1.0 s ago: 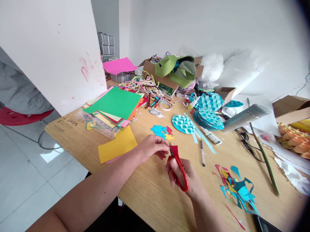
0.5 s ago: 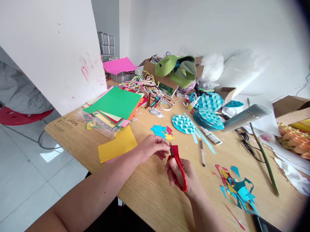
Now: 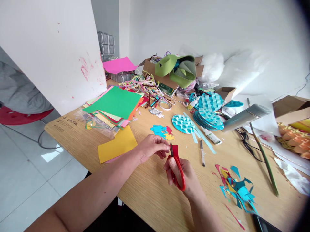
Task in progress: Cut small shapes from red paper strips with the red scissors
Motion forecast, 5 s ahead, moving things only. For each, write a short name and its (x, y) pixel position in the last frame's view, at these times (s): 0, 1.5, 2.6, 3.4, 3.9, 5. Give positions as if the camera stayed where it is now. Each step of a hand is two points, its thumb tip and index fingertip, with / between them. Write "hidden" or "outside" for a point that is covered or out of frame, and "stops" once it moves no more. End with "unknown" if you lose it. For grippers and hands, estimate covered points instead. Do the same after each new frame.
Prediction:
red-handled scissors: (176, 166) (181, 173) (179, 172) stops
red paper strip: (174, 151) (167, 156) (166, 157) (167, 154) (168, 153) (166, 157)
right hand: (167, 158)/(165, 170) (172, 166)/(171, 180) (166, 166)/(170, 181) (171, 158)/(168, 175) (171, 157)/(168, 174) (168, 158)/(166, 173)

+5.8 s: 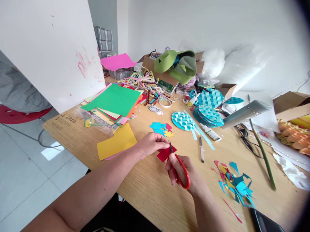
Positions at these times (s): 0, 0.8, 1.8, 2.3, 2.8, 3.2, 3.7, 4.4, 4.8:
red-handled scissors: (178, 166) (178, 165) (179, 166) (179, 167) (179, 167) (178, 166) (178, 166) (179, 167) (186, 161)
right hand: (167, 154)/(166, 171) (168, 155)/(166, 171) (168, 155)/(166, 171) (168, 155)/(167, 172) (166, 156)/(167, 172) (166, 156)/(167, 172) (166, 156)/(168, 173) (165, 158)/(168, 174) (171, 152)/(175, 164)

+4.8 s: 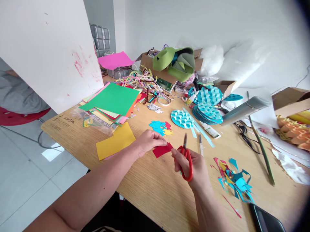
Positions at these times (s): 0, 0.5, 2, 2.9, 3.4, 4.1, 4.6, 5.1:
red-handled scissors: (186, 159) (184, 156) (173, 161) (174, 160) (174, 159) (174, 159) (175, 160) (177, 162)
right hand: (170, 151)/(174, 162) (171, 150)/(170, 153) (163, 150)/(165, 164) (164, 150)/(163, 162) (163, 150)/(163, 163) (163, 149)/(163, 163) (163, 150)/(165, 165) (166, 151)/(164, 166)

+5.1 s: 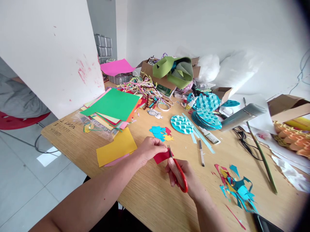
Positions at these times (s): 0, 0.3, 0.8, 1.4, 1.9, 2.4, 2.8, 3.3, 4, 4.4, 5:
red-handled scissors: (178, 169) (178, 170) (178, 170) (178, 170) (178, 170) (177, 170) (177, 170) (200, 163) (203, 163) (182, 162) (191, 161)
red paper strip: (162, 157) (161, 157) (161, 157) (161, 158) (161, 158) (161, 157) (161, 157) (161, 160) (158, 155) (167, 154) (173, 153)
left hand: (169, 150)/(167, 151) (168, 151)/(166, 152) (168, 151)/(166, 152) (168, 151)/(166, 152) (168, 151)/(166, 152) (168, 151)/(166, 152) (167, 151)/(166, 152) (165, 157)/(165, 158) (156, 150)/(161, 152) (167, 151)/(168, 138) (173, 153)/(169, 154)
right hand: (166, 158)/(165, 173) (165, 160)/(165, 175) (165, 160)/(165, 175) (165, 160)/(166, 176) (165, 160)/(167, 176) (164, 160)/(167, 176) (164, 161)/(168, 177) (187, 150)/(185, 167) (193, 150)/(189, 164) (169, 154)/(172, 155) (175, 153)/(178, 156)

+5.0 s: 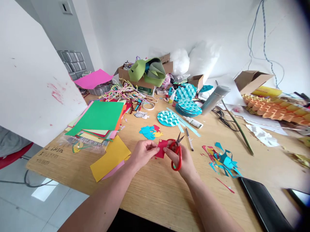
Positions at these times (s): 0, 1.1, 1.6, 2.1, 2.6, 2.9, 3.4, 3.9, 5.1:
red-handled scissors: (177, 151) (208, 170) (196, 154) (194, 161) (188, 165) stops
red paper strip: (162, 148) (182, 148) (173, 140) stops
left hand: (161, 149)/(159, 151) (187, 147)/(185, 149) (177, 142)/(174, 143) (178, 144)/(172, 140) stops
right hand: (163, 149)/(166, 150) (195, 157)/(191, 162) (179, 149)/(183, 158) (183, 149)/(179, 162) (173, 157)/(176, 169) stops

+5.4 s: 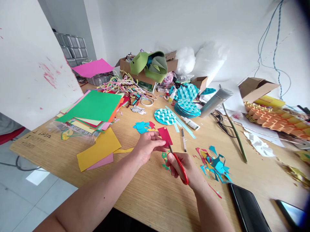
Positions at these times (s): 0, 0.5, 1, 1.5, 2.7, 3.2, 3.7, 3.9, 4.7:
red paper strip: (165, 137) (165, 137) (165, 137) (165, 137) (165, 139) (166, 141) (166, 143) stops
left hand: (168, 142)/(165, 137) (167, 143)/(164, 137) (167, 143)/(164, 137) (168, 140)/(164, 138) (168, 141)/(165, 143) (170, 142)/(165, 144) stops

